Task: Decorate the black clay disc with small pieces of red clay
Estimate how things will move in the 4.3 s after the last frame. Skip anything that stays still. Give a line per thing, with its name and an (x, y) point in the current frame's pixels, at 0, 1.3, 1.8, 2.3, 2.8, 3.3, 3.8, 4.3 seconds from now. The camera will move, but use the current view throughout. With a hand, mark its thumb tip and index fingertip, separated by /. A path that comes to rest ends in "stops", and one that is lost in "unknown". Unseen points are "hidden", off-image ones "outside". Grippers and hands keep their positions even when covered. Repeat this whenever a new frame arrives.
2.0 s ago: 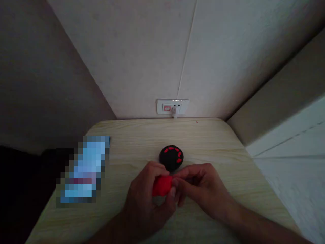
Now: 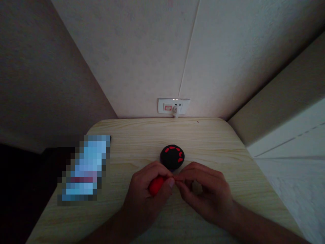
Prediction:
left hand: (172, 178)/(173, 186) (172, 181)/(172, 181) (170, 180)/(171, 184) (168, 178)/(171, 183) (172, 180)/(177, 179) (170, 176)/(173, 182) stops

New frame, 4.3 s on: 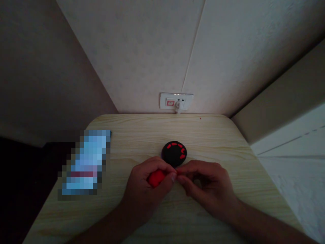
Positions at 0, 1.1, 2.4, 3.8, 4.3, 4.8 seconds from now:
red clay lump: (156, 178) (153, 174) (160, 179) (158, 179) (153, 171) (156, 169)
small red clay piece: (177, 173) (176, 168) (179, 160) (176, 160) (174, 160) (173, 159)
left hand: (173, 172)/(175, 178) (169, 169)/(171, 172) (170, 170)/(178, 160) (169, 170)/(177, 163) (163, 164)/(161, 157) (169, 165)/(166, 146)
right hand: (177, 178)/(174, 176) (177, 175)/(181, 173) (180, 159)/(182, 167) (176, 161)/(188, 163) (169, 157)/(185, 161) (170, 156)/(182, 164)

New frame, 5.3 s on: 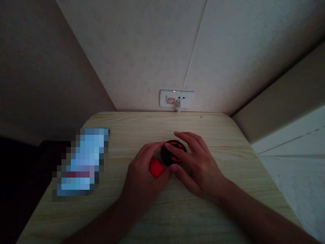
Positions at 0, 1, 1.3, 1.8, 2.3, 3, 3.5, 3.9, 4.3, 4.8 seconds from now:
right hand: (172, 167)/(166, 147) (171, 170)/(166, 149) (171, 170)/(165, 147) (173, 170)/(168, 145) (172, 170)/(168, 144) (173, 170)/(170, 145) (176, 168)/(172, 144) (177, 165)/(174, 142) (178, 168)/(175, 145) (186, 160)/(183, 139)

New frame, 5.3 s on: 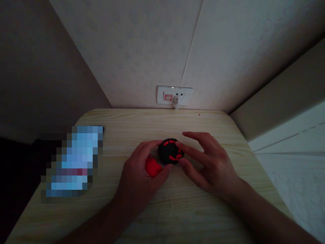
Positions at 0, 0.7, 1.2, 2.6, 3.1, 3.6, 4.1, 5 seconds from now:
red clay lump: (153, 167) (153, 166) (153, 166) (153, 166) (151, 165) (138, 159) (165, 174) (165, 173)
small red clay piece: (172, 158) (172, 157) (172, 158) hidden (174, 158) (179, 161) hidden hidden
left hand: (166, 163)/(164, 143) (167, 163)/(165, 144) (167, 163)/(165, 144) (169, 163)/(166, 144) (169, 162)/(159, 146) (137, 140)/(146, 139) (164, 163)/(172, 163) (179, 188)/(171, 164)
right hand: (181, 160)/(177, 145) (183, 161)/(179, 152) (183, 167)/(178, 159) (179, 176)/(171, 158) (173, 173)/(175, 137) (181, 174)/(174, 143) (180, 188)/(177, 166) (180, 179)/(179, 178)

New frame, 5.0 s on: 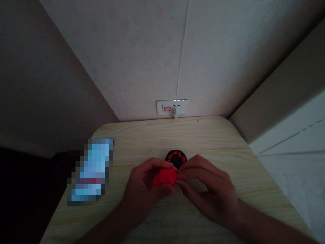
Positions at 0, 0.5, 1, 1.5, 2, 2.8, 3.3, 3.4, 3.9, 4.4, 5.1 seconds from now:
red clay lump: (166, 177) (168, 178) (167, 178) (156, 176) (157, 186) (156, 185) (156, 185) (156, 186) (152, 178) (153, 171) (155, 171)
small red clay piece: hidden hidden hidden (189, 156) (177, 179) (177, 180) (176, 179) (174, 180) (176, 173) (178, 165) (180, 169)
left hand: (177, 189)/(171, 169) (179, 186)/(176, 168) (178, 183)/(176, 169) (162, 178)/(166, 173) (177, 185)/(177, 179) (174, 180)/(177, 182) (174, 183)/(175, 179) (175, 185)/(177, 176) (172, 178)/(173, 167) (168, 168)/(165, 160) (171, 171)/(167, 162)
right hand: (179, 182)/(177, 180) (179, 180)/(176, 176) (180, 178)/(175, 175) (190, 156)/(188, 158) (178, 181)/(171, 180) (178, 184)/(174, 186) (178, 185)/(175, 185) (178, 184)/(176, 185) (178, 179)/(175, 180) (183, 168)/(180, 168) (186, 172)/(182, 175)

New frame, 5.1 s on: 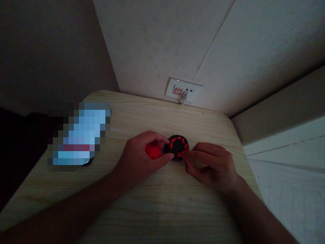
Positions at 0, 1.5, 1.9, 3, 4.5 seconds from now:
red clay lump: (153, 151) (156, 152) (155, 152) (152, 151) (163, 168)
left hand: (170, 154)/(168, 144) (174, 154)/(165, 141) (173, 152)/(163, 141) (166, 147)/(162, 140) (168, 159)/(170, 151)
right hand: (186, 158)/(182, 160) (190, 170)/(183, 166) (189, 170)/(181, 164) (184, 171)/(175, 156) (179, 187)/(183, 164)

